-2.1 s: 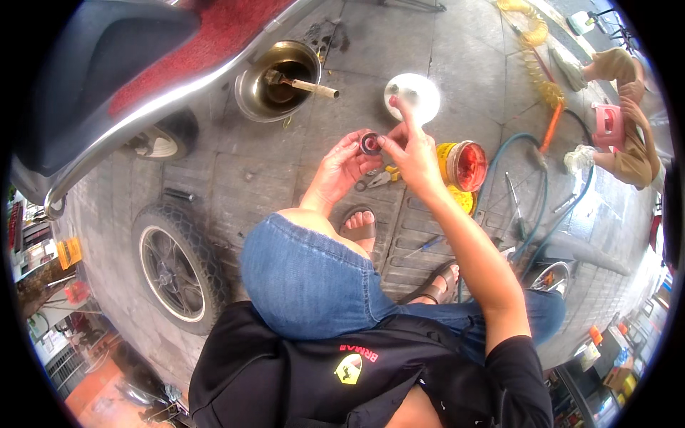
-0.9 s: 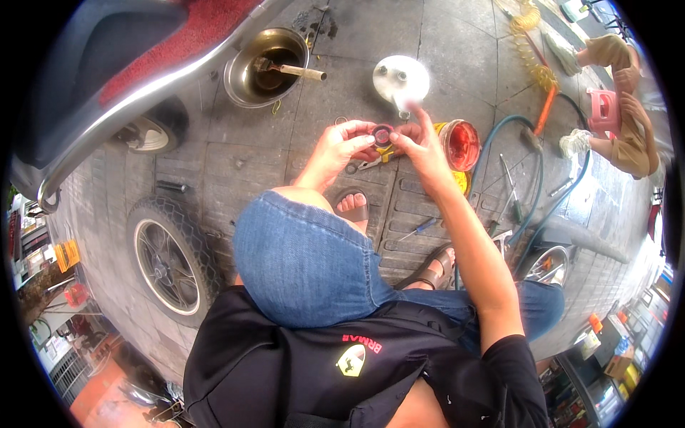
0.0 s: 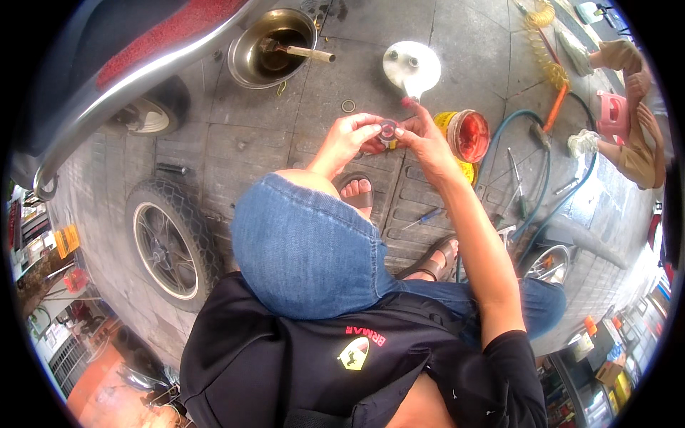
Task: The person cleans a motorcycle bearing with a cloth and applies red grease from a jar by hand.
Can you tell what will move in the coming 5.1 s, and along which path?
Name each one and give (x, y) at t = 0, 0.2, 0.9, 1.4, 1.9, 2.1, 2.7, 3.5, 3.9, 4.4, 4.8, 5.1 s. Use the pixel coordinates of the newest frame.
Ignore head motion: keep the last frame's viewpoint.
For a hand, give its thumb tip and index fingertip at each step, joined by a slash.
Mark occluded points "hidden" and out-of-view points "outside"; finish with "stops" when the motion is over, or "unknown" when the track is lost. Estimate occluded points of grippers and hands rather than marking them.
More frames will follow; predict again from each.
steel ball bearing: (386, 129) (387, 131) (389, 131) (386, 136) (385, 133) (388, 138) (388, 128) (387, 94) (387, 85) (400, 88) (395, 79) (394, 80)
left hand: (379, 126)/(386, 123) (380, 126)/(386, 124) (385, 127)/(388, 126) (383, 126)/(386, 127) (386, 127)/(386, 127) (389, 129)/(388, 129) (385, 126)/(385, 120) (373, 106)/(385, 77) (378, 97)/(384, 70) (390, 102)/(394, 67) (392, 97)/(386, 59) (397, 104)/(382, 59)
right hand: (396, 131)/(405, 102) (398, 135)/(406, 104) (397, 135)/(408, 105) (394, 140)/(409, 105) (393, 139)/(409, 102) (394, 142)/(411, 105) (396, 140)/(404, 95) (405, 136)/(409, 91) (423, 129)/(411, 86) (430, 129)/(423, 82) (417, 132)/(414, 90) (439, 121)/(421, 75)

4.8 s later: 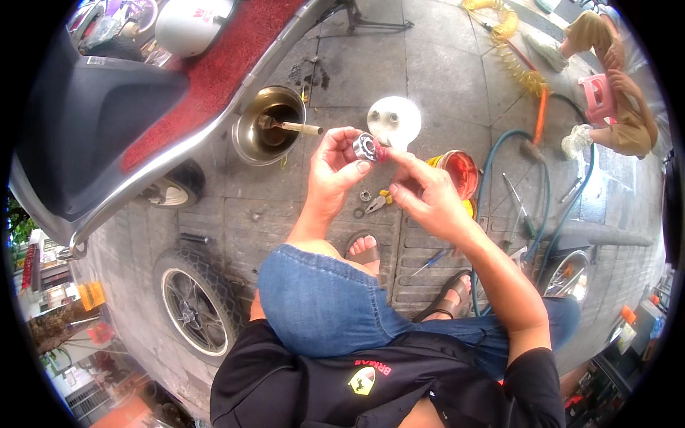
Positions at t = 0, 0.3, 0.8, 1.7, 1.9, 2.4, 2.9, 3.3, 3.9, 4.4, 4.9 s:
left hand: (367, 165)/(357, 130) (371, 171)/(353, 133) (372, 172)/(346, 133) (339, 150)/(370, 134) (339, 145)/(374, 140) (342, 145)/(374, 141) (343, 144)/(381, 137) (347, 150)/(379, 137) (369, 171)/(373, 134) (376, 177)/(369, 136) (372, 175)/(362, 142)
right hand: (394, 191)/(386, 154) (405, 181)/(387, 140) (383, 189)/(377, 144) (401, 173)/(384, 126) (402, 171)/(381, 127) (421, 161)/(375, 135) (417, 160)/(389, 131) (419, 162)/(405, 147) (419, 149)/(394, 149) (412, 157)/(396, 151) (384, 172)/(375, 149)

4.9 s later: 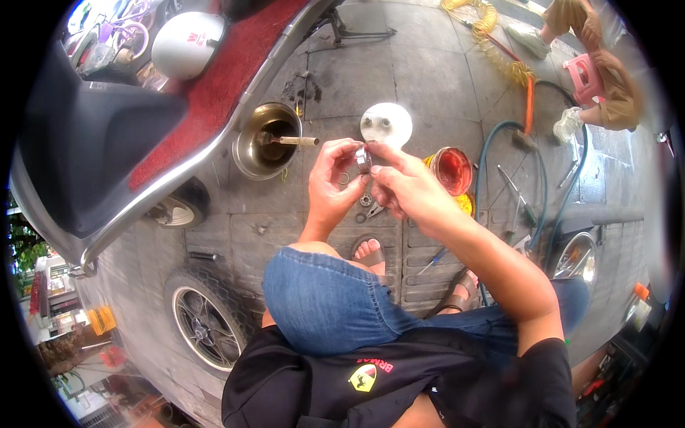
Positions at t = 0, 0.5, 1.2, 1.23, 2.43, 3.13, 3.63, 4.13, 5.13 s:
steel ball bearing: (363, 158) (354, 155) (357, 158) (356, 157) (317, 182) (327, 181) (349, 170) (352, 175) (387, 181)
thin dark bearing seal ring: hidden hidden hidden hidden (343, 184) (349, 167) (348, 168) (353, 173) (387, 181)
left hand: (368, 176)/(356, 146) (353, 169)/(345, 140) (364, 171)/(348, 143) (362, 169)/(346, 142) (306, 189)/(316, 174) (321, 181)/(325, 168) (340, 175)/(349, 163) (342, 178)/(358, 165) (375, 184)/(379, 182)
right hand: (378, 171)/(368, 152) (381, 166)/(369, 152) (370, 184)/(367, 151) (368, 184)/(365, 151) (349, 181)/(336, 161) (351, 184)/(352, 176) (355, 164)/(355, 154) (371, 180)/(360, 169) (395, 179)/(399, 177)

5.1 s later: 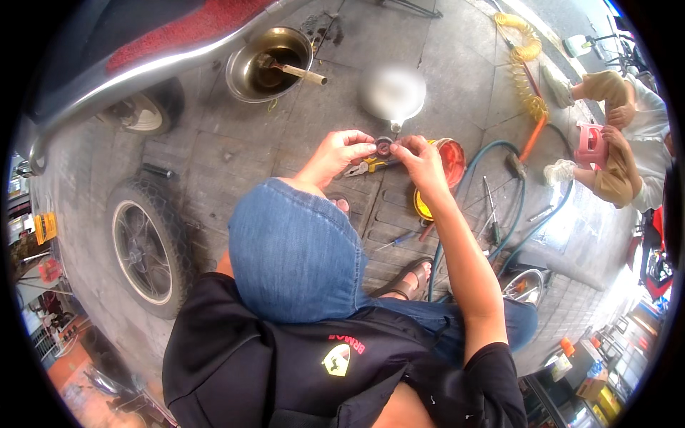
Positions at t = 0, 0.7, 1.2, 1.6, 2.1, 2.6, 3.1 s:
steel ball bearing: (383, 147) (386, 142) (384, 144) (381, 149) (384, 150) (366, 151) (338, 147)
thin dark bearing seal ring: (383, 147) (386, 142) (384, 144) (381, 149) (384, 150) (366, 151) (338, 147)
left hand: (371, 145)/(374, 145) (374, 141)/(377, 142) (376, 150)/(378, 150) (374, 153)/(376, 155) (377, 156)/(379, 156) (359, 154)/(364, 151) (330, 152)/(334, 145)
right hand: (393, 147)/(396, 147) (391, 152)/(393, 153) (391, 153)/(395, 154) (386, 159)/(390, 158) (389, 159)/(390, 155) (378, 158)/(383, 155) (409, 172)/(414, 154)

